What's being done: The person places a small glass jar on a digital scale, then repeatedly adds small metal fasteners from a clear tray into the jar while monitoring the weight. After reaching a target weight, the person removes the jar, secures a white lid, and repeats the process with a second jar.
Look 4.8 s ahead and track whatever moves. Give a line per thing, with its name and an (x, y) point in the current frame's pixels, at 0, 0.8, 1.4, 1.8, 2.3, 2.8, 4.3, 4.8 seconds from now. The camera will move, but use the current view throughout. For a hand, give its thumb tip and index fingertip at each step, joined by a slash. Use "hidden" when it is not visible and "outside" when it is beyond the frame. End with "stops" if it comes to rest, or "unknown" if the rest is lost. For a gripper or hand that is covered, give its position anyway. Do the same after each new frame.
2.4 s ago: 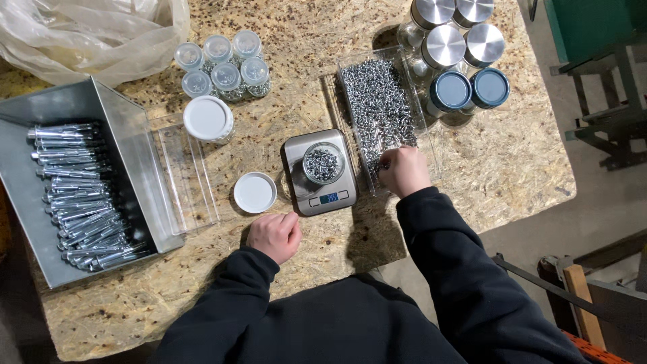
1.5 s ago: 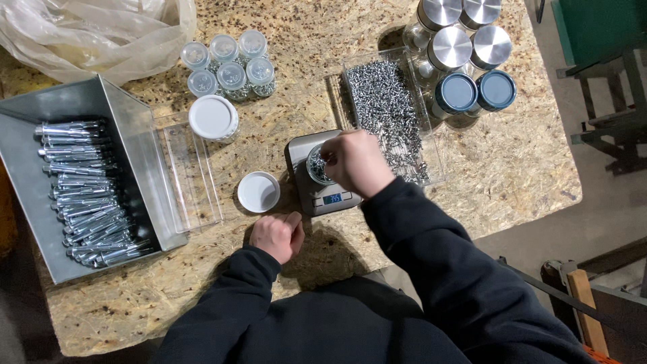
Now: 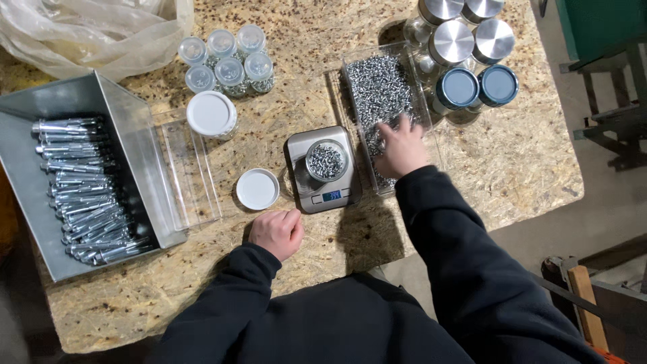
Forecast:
right hand: (380, 162)/(379, 127) (387, 178)/(376, 167) (384, 180)/(374, 168) (380, 182)/(375, 171) (380, 182)/(372, 171) (379, 174)/(378, 162) (360, 157)/(344, 139) (385, 171)/(371, 161)

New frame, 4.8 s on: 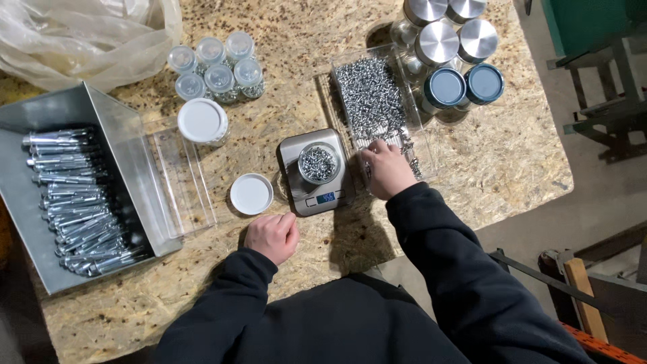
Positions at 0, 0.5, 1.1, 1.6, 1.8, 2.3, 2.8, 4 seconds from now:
pinch of small metal fasteners: hidden hidden (371, 170) (396, 144) (387, 138) (314, 164) hidden hidden
right hand: (377, 172)/(362, 162) (379, 182)/(368, 174) (373, 177)/(370, 171) (391, 149)/(391, 142) (376, 144)/(377, 132) (319, 168)/(308, 163) (337, 163)/(321, 157) (378, 177)/(375, 171)

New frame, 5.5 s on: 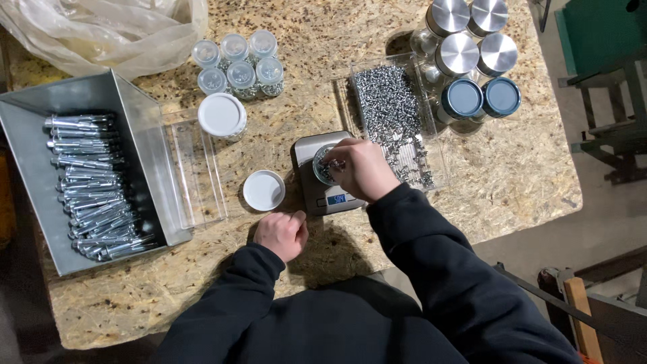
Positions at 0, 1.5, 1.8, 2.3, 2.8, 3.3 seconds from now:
pinch of small metal fasteners: hidden (388, 174) (388, 170) (418, 147) (335, 164) hidden
right hand: (334, 170)/(327, 162) (387, 183)/(385, 175) (390, 177)/(388, 172) (404, 153)/(404, 143) (334, 170)/(329, 162) (356, 164)/(347, 157)

